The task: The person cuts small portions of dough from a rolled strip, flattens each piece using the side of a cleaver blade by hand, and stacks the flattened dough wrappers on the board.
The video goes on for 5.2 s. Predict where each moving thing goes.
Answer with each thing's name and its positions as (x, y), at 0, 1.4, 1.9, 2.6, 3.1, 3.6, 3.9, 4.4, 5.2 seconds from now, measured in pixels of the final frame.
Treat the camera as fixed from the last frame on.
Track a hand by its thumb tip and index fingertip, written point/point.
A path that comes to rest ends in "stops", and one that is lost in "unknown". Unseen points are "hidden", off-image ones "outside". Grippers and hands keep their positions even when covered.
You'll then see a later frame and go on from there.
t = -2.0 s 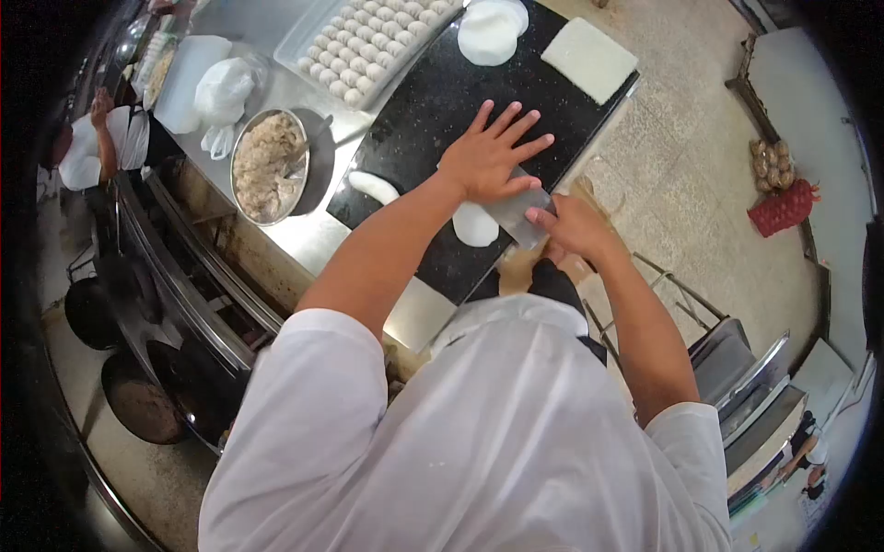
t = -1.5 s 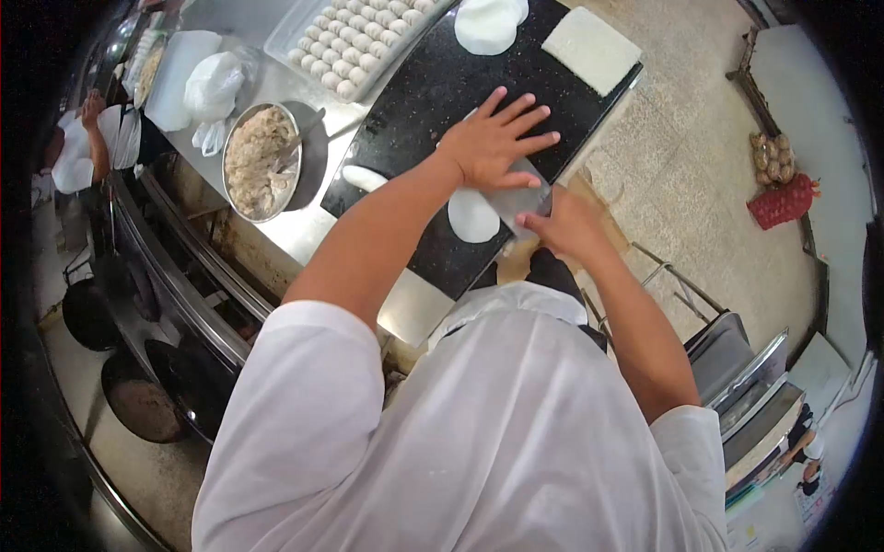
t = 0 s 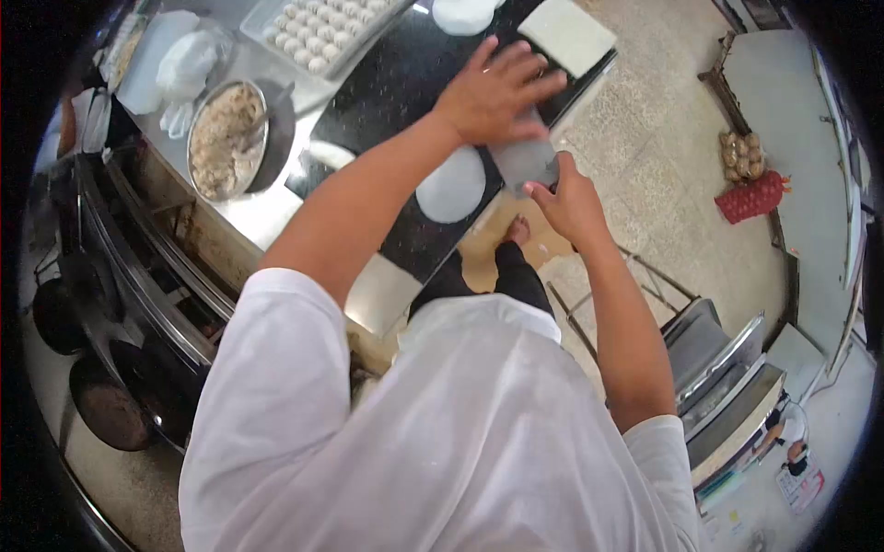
steel cleaver with black handle: (525, 159) (614, 65) (446, 180) (593, 177) (516, 162) (480, 221) (481, 194) (495, 186) (493, 234)
white dough wrapper: hidden hidden hidden hidden hidden (435, 200) (454, 163) stops
left hand: (540, 127)/(559, 76) (430, 93)/(410, 59) (358, 214)/(341, 209) (472, 207)/(470, 172) (495, 191)/(493, 139) (502, 207)/(525, 160) (504, 183)/(526, 138) (517, 171)/(538, 128) (510, 233)/(536, 189)
right hand: (528, 185)/(553, 162) (619, 117)/(613, 121) (495, 228)/(499, 226) (618, 228)/(617, 235) (537, 190)/(543, 200) (498, 242)/(506, 214) (501, 213)/(517, 181) (510, 213)/(531, 174) (503, 247)/(521, 207)

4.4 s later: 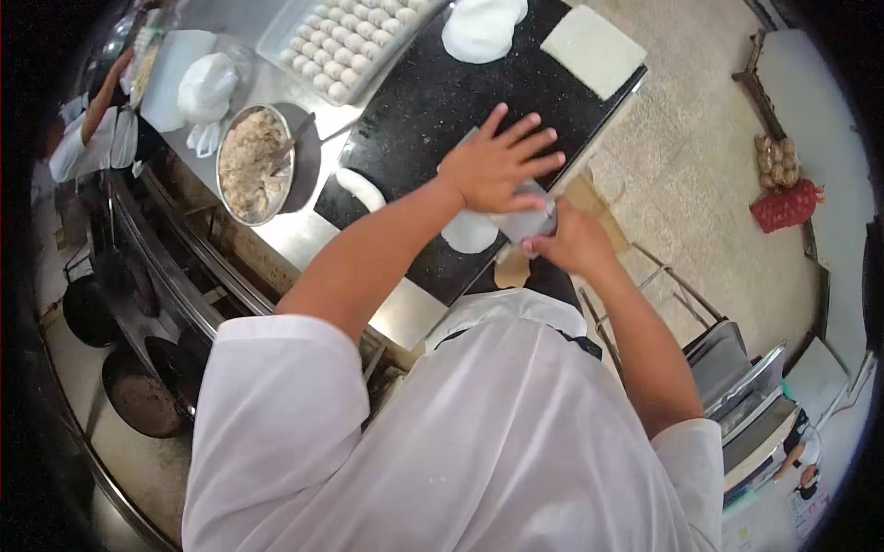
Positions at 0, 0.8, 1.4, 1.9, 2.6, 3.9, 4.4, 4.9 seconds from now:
steel cleaver with black handle: (518, 214) (515, 261) (524, 275) (469, 240) (623, 68) (682, 146) (498, 274) (501, 272)
white dough wrapper: (470, 229) (470, 229) (447, 255) (444, 245) (466, 43) stops
left hand: (539, 201)/(561, 155) (531, 262)/(558, 217) (512, 226)/(480, 206) (456, 218)/(447, 194) (436, 169)/(396, 145) (510, 227)/(511, 181) (512, 260)/(525, 210) (518, 281)/(548, 237)
right hand: (533, 240)/(555, 199) (526, 271)/(544, 232) (536, 325)/(556, 302) (501, 262)/(509, 238) (623, 115)/(619, 122) (673, 207)/(654, 208) (521, 279)/(530, 264) (519, 280)/(534, 244)

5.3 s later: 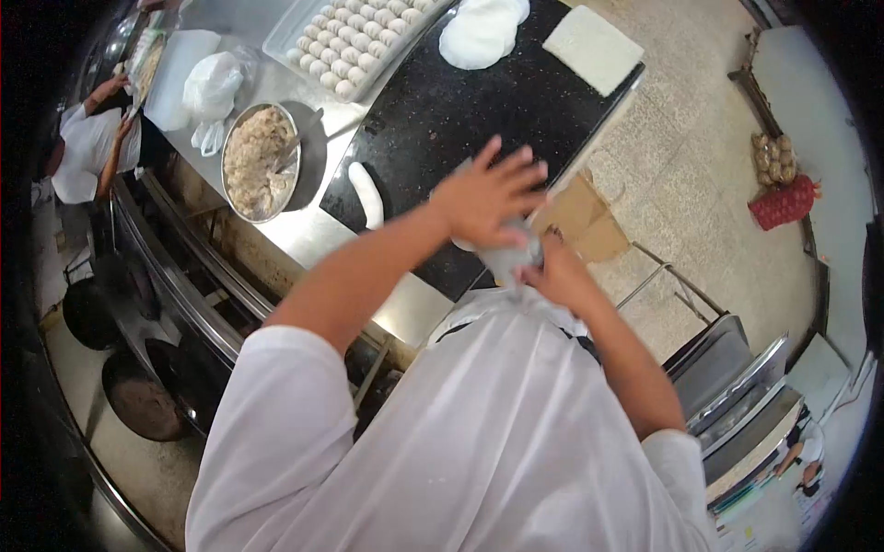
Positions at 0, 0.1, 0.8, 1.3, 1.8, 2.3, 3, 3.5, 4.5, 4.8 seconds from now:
steel cleaver with black handle: (506, 248) (519, 263) (541, 209) (537, 195) (543, 276) (503, 248) (597, 74) (388, 247) (602, 88) (499, 258)
white dough wrapper: (464, 241) (472, 219) (472, 219) (472, 219) (479, 209) (473, 232) (462, 57) stops
left hand: (522, 238)/(544, 192) (532, 264)/(561, 225) (565, 205)/(587, 160) (553, 187)/(576, 139) (481, 207)/(470, 191) (466, 196)/(449, 163) (406, 213)/(374, 202) (376, 239)/(363, 229) (528, 209)/(526, 160) (514, 249)/(531, 204)
right hand: (521, 269)/(535, 235) (525, 267)/(546, 229) (559, 237)/(577, 198) (544, 215)/(568, 189) (558, 324)/(577, 301) (535, 269)/(543, 246) (603, 114)/(603, 122) (443, 265)/(452, 260) (615, 117)/(607, 127) (515, 267)/(527, 256)

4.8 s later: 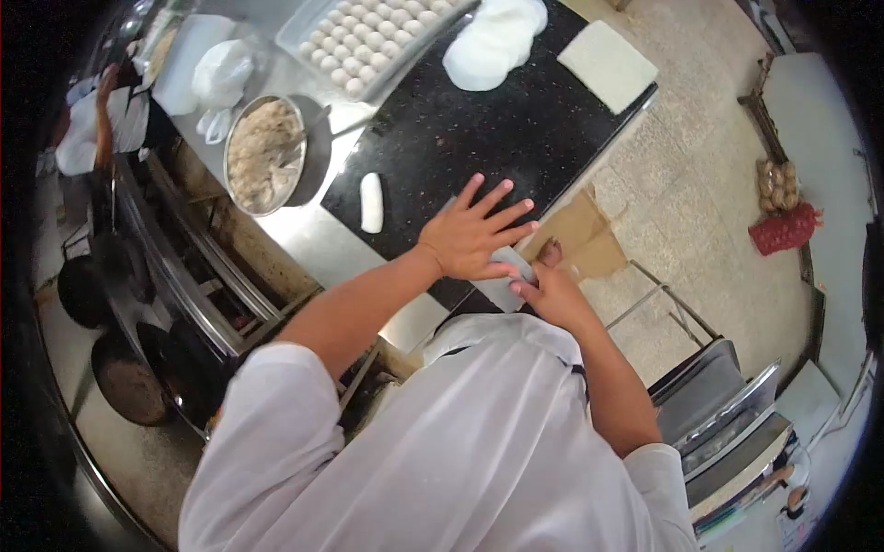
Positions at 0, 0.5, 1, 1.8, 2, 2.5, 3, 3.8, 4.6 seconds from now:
steel cleaver with black handle: (497, 269) (505, 263) (512, 262) (524, 227) (532, 259) (529, 280) (470, 203) (618, 90) (631, 171)
rolled white dough strip: (372, 203) (372, 203) (372, 203) (372, 203) (372, 203) (372, 203) (372, 203) (371, 193) (403, 200)
white dough wrapper: hidden hidden hidden (483, 229) (483, 229) (470, 247) (467, 231) (473, 72) (473, 72)
left hand: (513, 262)/(534, 217) (520, 281)/(553, 239) (528, 278)/(556, 236) (544, 206)/(562, 160) (548, 259)/(580, 221) (517, 221)/(502, 195) (469, 220)/(464, 200) (378, 187)/(343, 170) (462, 175)/(423, 138)
right hand: (513, 280)/(526, 269) (517, 285)/(542, 248) (519, 289)/(547, 259) (532, 259)/(551, 224) (536, 280)/(563, 250) (534, 326)/(561, 305) (510, 251)/(522, 226) (624, 124)/(622, 137) (622, 230)/(619, 229)

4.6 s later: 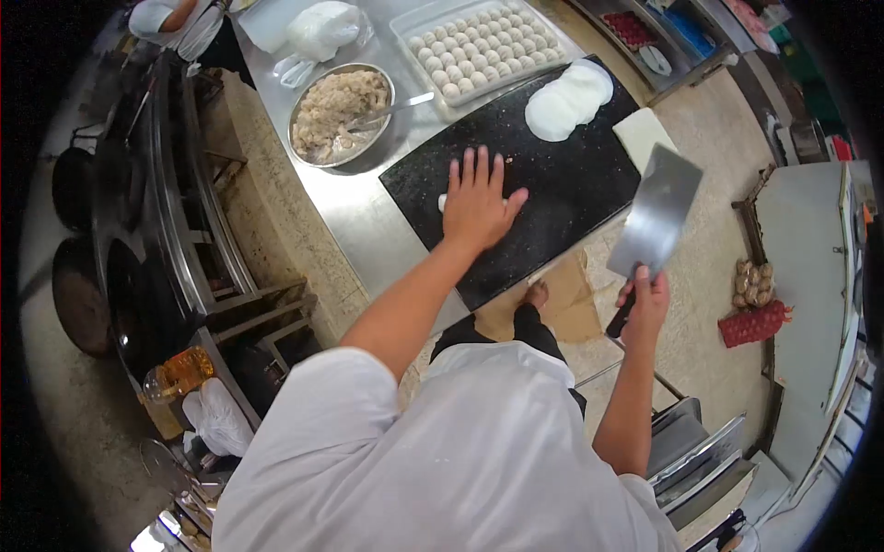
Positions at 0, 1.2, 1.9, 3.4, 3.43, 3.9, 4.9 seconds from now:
steel cleaver with black handle: (655, 218) (593, 216) (449, 232) (522, 289) stops
rolled white dough strip: (463, 197) (443, 182) stops
white dough wrapper: hidden hidden (410, 208) hidden hidden hidden (508, 233)
left hand: (523, 191)/(499, 152) (439, 199)/(423, 185) (414, 210)/(407, 197) (532, 288)/(564, 260) (531, 291)/(563, 264) (532, 294)/(563, 271) (534, 282)/(567, 252)
right hand: (641, 261)/(636, 263) (592, 259)/(593, 265) (491, 268)/(494, 265) (529, 310)/(544, 276) (528, 310)/(547, 274) (527, 302)/(558, 269) (523, 309)/(546, 289)

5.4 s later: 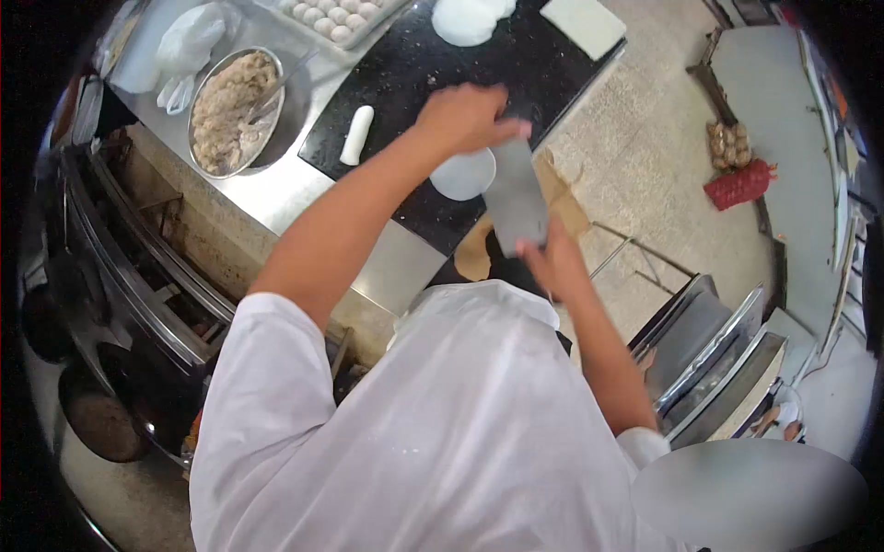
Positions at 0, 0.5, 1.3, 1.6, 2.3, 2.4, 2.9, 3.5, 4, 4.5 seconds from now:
steel cleaver with black handle: (515, 197) (466, 132) (605, 38) (546, 98) (490, 200) (542, 186) (584, 59) (494, 185) stops
white dough wrapper: (463, 171) (456, 164) (457, 25) stops
left hand: (519, 130)/(494, 109) (455, 143)/(452, 131) (379, 119)/(346, 104) (358, 150)/(337, 147) (395, 187)/(378, 206) (458, 206)/(440, 187) (516, 161)/(511, 115) (525, 166)/(543, 121) (514, 168)/(538, 129) (520, 172)/(538, 132)
right hand: (521, 240)/(542, 215) (505, 176)/(518, 164) (606, 67)/(602, 78) (560, 141)/(566, 150) (540, 236)/(542, 225) (583, 231)/(586, 225) (596, 88)/(593, 106) (517, 212)/(526, 190) (508, 211)/(525, 179) (514, 218)/(528, 181)

